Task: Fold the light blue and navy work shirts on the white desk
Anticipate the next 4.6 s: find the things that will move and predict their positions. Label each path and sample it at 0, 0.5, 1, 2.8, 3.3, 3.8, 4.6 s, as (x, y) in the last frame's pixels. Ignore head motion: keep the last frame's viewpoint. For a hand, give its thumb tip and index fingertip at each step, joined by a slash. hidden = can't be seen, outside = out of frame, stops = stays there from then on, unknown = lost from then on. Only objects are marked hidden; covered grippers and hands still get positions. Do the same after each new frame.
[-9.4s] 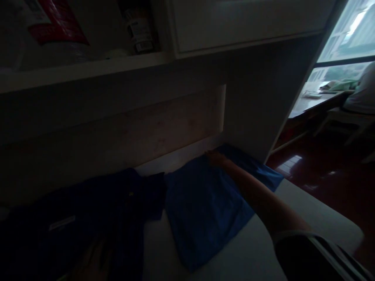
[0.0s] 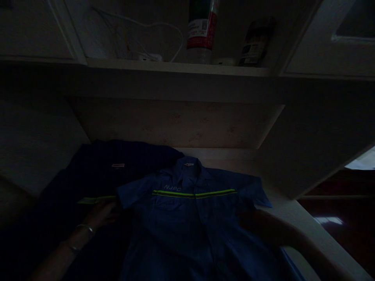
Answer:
light blue work shirt: (196, 226) (190, 210) (189, 205) (193, 226) (193, 223) (193, 221) (192, 238)

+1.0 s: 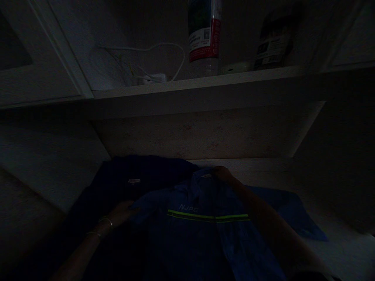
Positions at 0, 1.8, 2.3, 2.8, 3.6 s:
light blue work shirt: (208, 233) (215, 265) (214, 258) (215, 256) outside
left hand: (142, 204)/(140, 207) outside unknown
right hand: (211, 171)/(212, 172) (232, 233)/(223, 223) (223, 250)/(229, 263) (225, 252)/(233, 267) (223, 248)/(231, 262)

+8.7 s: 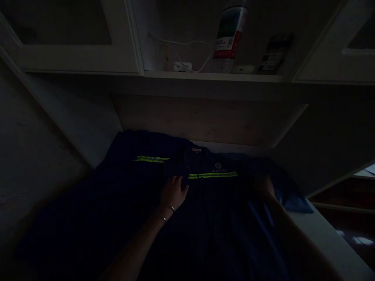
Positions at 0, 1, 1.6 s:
navy work shirt: (211, 215) (202, 222) (197, 213)
left hand: (188, 190)/(185, 182) (145, 210)/(144, 203) (153, 183)/(149, 179)
right hand: (253, 177)/(260, 172) (239, 223)/(235, 214) (244, 175)/(243, 173)

